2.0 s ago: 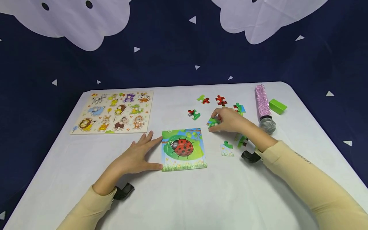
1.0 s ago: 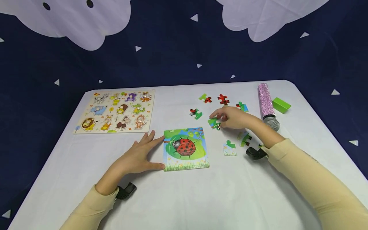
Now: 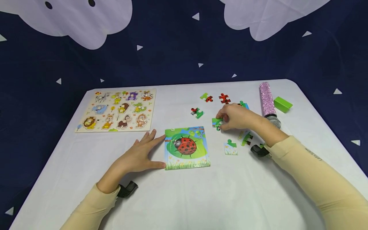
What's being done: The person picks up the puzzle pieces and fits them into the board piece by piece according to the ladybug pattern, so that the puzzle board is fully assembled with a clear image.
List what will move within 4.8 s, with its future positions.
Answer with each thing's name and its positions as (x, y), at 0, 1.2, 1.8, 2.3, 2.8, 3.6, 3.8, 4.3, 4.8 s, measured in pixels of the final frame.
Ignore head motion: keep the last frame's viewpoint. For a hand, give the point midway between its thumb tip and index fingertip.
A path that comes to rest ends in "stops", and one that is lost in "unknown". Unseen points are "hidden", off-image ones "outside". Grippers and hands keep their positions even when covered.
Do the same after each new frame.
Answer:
green and blue corner puzzle piece with ladybug eye: (217, 123) (187, 133) (172, 136) stops
right hand: (220, 124) (189, 134) (178, 138) (175, 138) (174, 139) (175, 141) (175, 140) (181, 128) (195, 113)

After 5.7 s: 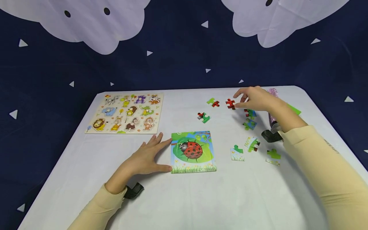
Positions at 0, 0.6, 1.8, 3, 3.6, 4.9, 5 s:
blue, green and red edge puzzle piece: (251, 113) (251, 113) (249, 111) (234, 114) (231, 117) (214, 126) (212, 127)
right hand: (235, 103) (250, 107) (250, 113) (236, 116) (233, 117) (216, 126) (214, 128)

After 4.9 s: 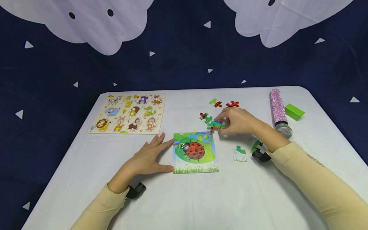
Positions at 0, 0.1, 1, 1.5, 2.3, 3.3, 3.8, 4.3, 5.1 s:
blue, green and red edge puzzle piece: (216, 126) (214, 127) (197, 137) (197, 138) (195, 139) stops
right hand: (218, 127) (216, 128) (199, 137) (197, 140) (194, 142) (194, 143) (193, 143) (193, 142) (215, 115)

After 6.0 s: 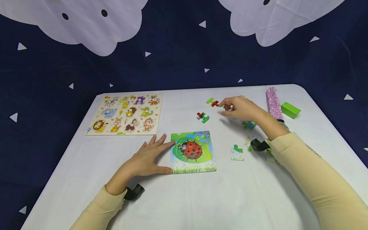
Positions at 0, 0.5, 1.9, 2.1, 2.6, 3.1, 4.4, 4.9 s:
right hand: (221, 110) (226, 109) (220, 106) (219, 106) (225, 102) (237, 104) (246, 125) (245, 126)

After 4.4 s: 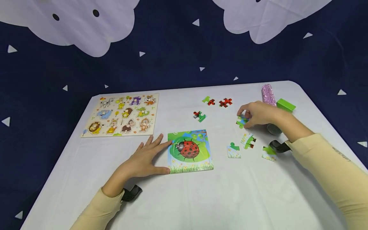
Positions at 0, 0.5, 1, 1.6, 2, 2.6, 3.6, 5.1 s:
blue corner puzzle piece with green leaves: (242, 121) (240, 121) (236, 122) (223, 126) (214, 128) (203, 136) (199, 136) (199, 136)
right hand: (242, 123) (241, 124) (238, 124) (225, 126) (216, 129) (206, 137) (199, 139) (200, 139)

